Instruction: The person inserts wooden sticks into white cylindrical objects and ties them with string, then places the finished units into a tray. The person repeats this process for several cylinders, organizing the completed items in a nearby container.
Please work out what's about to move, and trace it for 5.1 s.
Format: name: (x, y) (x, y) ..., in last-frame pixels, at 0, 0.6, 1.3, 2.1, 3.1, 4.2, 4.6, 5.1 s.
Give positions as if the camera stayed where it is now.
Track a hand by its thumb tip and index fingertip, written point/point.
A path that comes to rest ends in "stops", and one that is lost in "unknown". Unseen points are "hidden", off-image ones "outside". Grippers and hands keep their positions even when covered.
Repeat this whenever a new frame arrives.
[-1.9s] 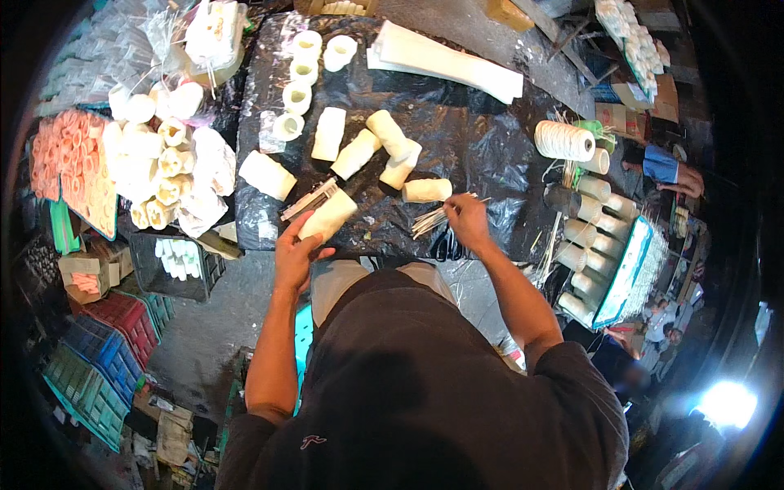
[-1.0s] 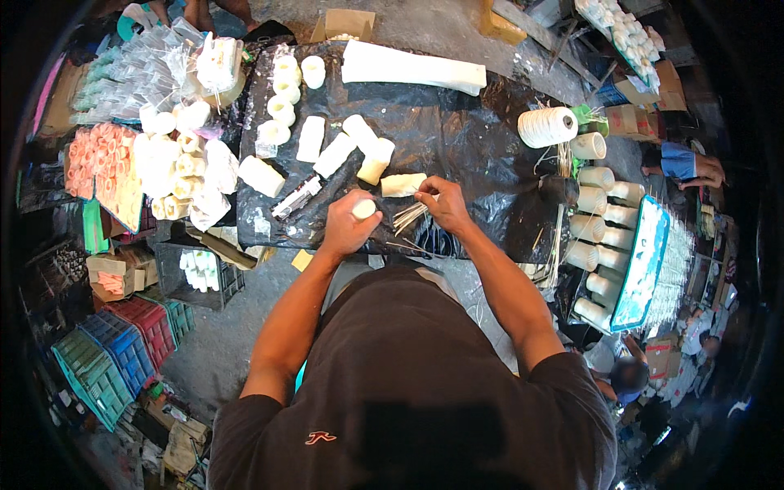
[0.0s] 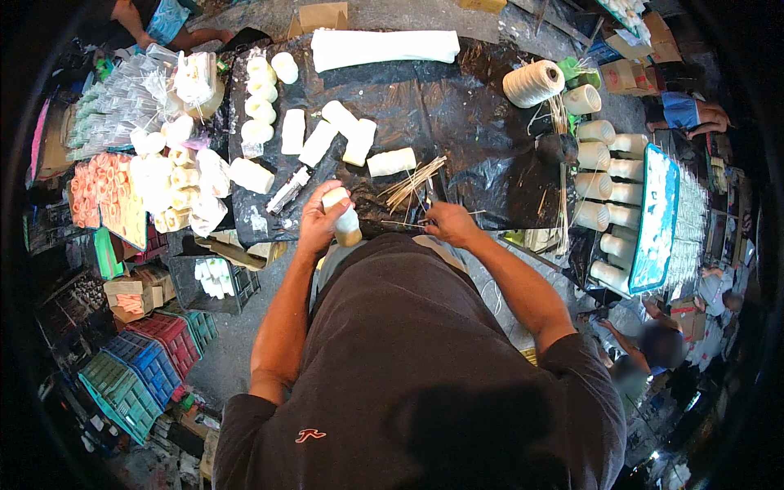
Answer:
white hollow cylinder: (342, 216) (352, 216) (315, 220) (337, 220) (332, 222) (315, 175) (321, 175) (303, 176)
short length of white string: (405, 224) (413, 204) hidden hidden hidden hidden hidden hidden
left hand: (349, 202)/(341, 183) (376, 217)/(364, 203) (348, 209)/(342, 204) (358, 216)/(342, 190) (361, 213)/(346, 188) (298, 137)/(323, 133) (303, 146)/(322, 135) (294, 154)/(291, 143)
right hand: (427, 228)/(430, 220) (437, 204)/(430, 193) (362, 229)/(352, 216) (375, 230)/(374, 216) (372, 219)/(372, 211) (333, 175)/(335, 171) (345, 173)/(340, 169) (364, 181)/(363, 179)

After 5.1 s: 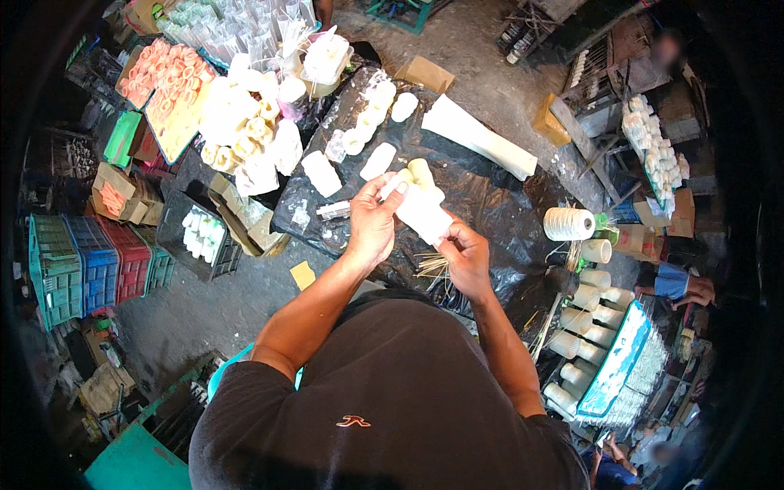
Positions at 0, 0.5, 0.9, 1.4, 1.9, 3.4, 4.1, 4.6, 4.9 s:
white hollow cylinder: (419, 212) (413, 212) (416, 170) (397, 126) (395, 120) stops
white hollow cylinder: (377, 162) (377, 162) (377, 162) (377, 162) (375, 174) (428, 248) (437, 253) stops
short length of white string: hidden hidden hidden hidden hidden (463, 247) (494, 276) stops
left hand: (401, 187)/(399, 176) (396, 197)/(396, 195) (390, 185)/(391, 190) (383, 192)/(364, 177) (370, 187)/(365, 182) (431, 256)/(440, 238) (435, 249)/(444, 235) (434, 249)/(446, 231) (430, 248)/(444, 228)
right hand: (436, 240)/(436, 238) (436, 239)/(446, 221) (401, 184)/(406, 178) (389, 141)/(401, 131) (414, 151)/(423, 142) (471, 258)/(469, 249) (462, 279)/(467, 261) (458, 277)/(462, 257) (455, 276)/(459, 256)

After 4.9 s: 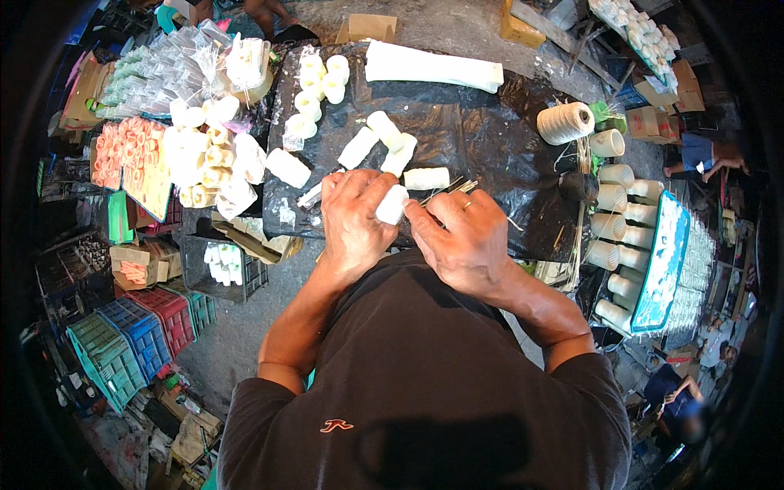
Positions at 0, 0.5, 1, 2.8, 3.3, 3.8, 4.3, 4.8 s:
white hollow cylinder: (391, 205) (396, 207) (396, 206) (407, 171) (401, 173) (394, 172) (380, 165) (359, 133)
short length of white string: (461, 211) (492, 218) hidden hidden hidden hidden hidden hidden
left hand: (393, 205)/(395, 180) (393, 212)/(397, 184) (395, 209)/(396, 183) (386, 141)/(403, 143) (381, 147)/(397, 148) (380, 150)/(386, 146) (368, 152)/(371, 149) (348, 137)/(352, 133)
right hand: (422, 228)/(414, 207) (412, 228)/(410, 212) (428, 223)/(424, 203) (413, 178)/(414, 171) (411, 180)/(410, 173) (417, 191)/(415, 185) (413, 194)/(417, 181) (355, 147)/(367, 130)

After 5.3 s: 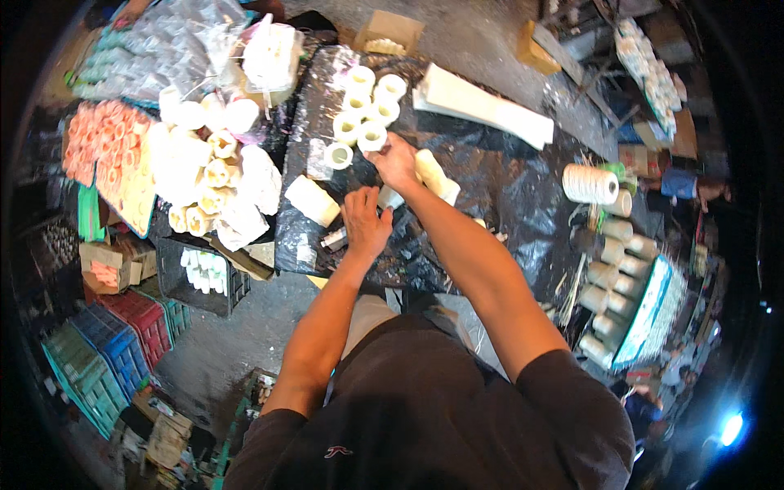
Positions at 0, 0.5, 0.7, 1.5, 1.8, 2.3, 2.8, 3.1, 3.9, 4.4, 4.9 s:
white hollow cylinder: (391, 197) (395, 195) (389, 211) (464, 250) (499, 282) (494, 310) (504, 338) (498, 311) (350, 319) (301, 361) (298, 365)
short length of white string: hidden hidden hidden hidden (504, 227) (539, 296) (555, 346) (547, 323) (368, 316) (343, 338) (340, 363)
left hand: (388, 208)/(376, 187) (388, 207)/(383, 198) (379, 221)/(378, 216) (438, 240)/(437, 211) (489, 257)/(490, 234) (477, 300)/(483, 283) (488, 317)/(502, 313) (478, 294)/(490, 288) (350, 317)/(337, 302) (320, 357)/(302, 341) (307, 341)/(291, 338)
right hand: (369, 157)/(378, 144) (484, 213)/(485, 206) (466, 272)/(470, 274) (468, 249)/(462, 256) (471, 248)/(465, 251) (505, 289)/(506, 289) (513, 340)/(515, 331) (509, 321)/(514, 304) (338, 316)/(341, 298) (306, 350)/(293, 331) (307, 358)/(301, 353)

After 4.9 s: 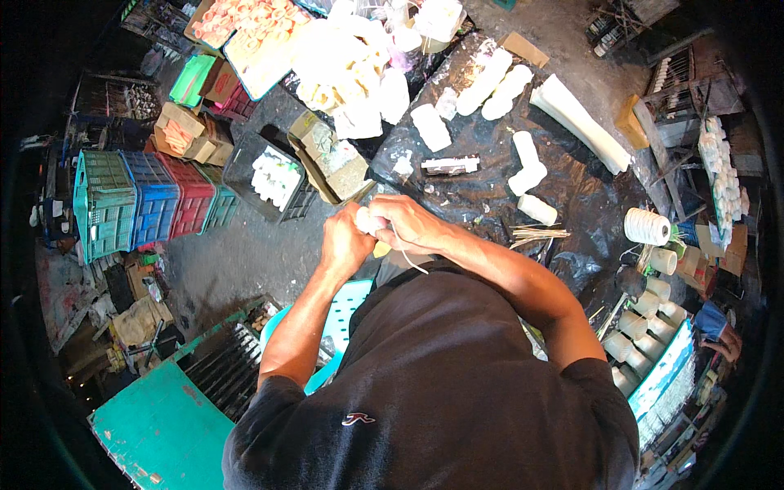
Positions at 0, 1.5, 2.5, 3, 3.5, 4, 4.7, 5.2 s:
white hollow cylinder: (370, 222) (368, 184) (392, 184) (451, 196) (475, 184) (504, 164) (509, 192) (507, 200)
short length of white string: (403, 250) (420, 217) (504, 208) (549, 204) (571, 173) (583, 207) (605, 233) (598, 267)
left hand: (375, 227)/(363, 216) (378, 198)/(360, 173) (411, 188)/(394, 162) (464, 203)/(467, 189) (483, 196)/(486, 173) (523, 188)/(530, 175) (512, 211)/(522, 159) (508, 205)/(523, 169)
right hand: (374, 232)/(374, 221) (378, 200)/(377, 169) (452, 182)/(443, 173) (491, 202)/(487, 188) (558, 161)/(545, 154) (553, 200)/(549, 190) (559, 210)/(556, 198) (549, 222)/(556, 211)

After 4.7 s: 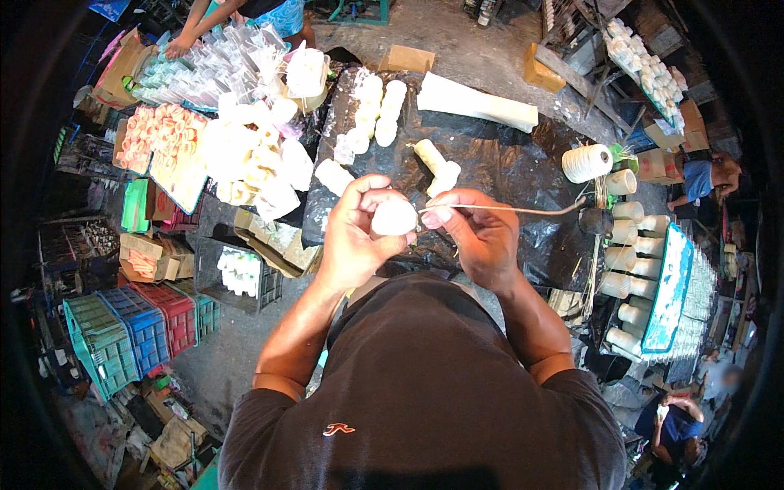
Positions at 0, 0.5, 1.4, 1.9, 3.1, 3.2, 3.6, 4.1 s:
white hollow cylinder: (393, 218) (393, 226) (397, 240) (399, 246) (352, 208) (358, 211) (386, 210) (399, 217)
short length of white string: (502, 208) (501, 248) (454, 260) (444, 241) (355, 167) (359, 167) (376, 175) (389, 177)
left hand: (406, 233)/(391, 182) (399, 229)/(392, 193) (405, 241)/(402, 196) (401, 245)/(404, 198) (337, 175)/(360, 177) (341, 174)/(367, 178) (366, 186)/(382, 184) (375, 197)/(394, 194)
right hand: (442, 212)/(435, 202) (430, 231)/(428, 219) (414, 244)/(409, 232) (409, 244)/(409, 234) (405, 239)/(406, 225) (387, 238)/(383, 224) (395, 214)/(396, 208) (410, 226)/(411, 221)

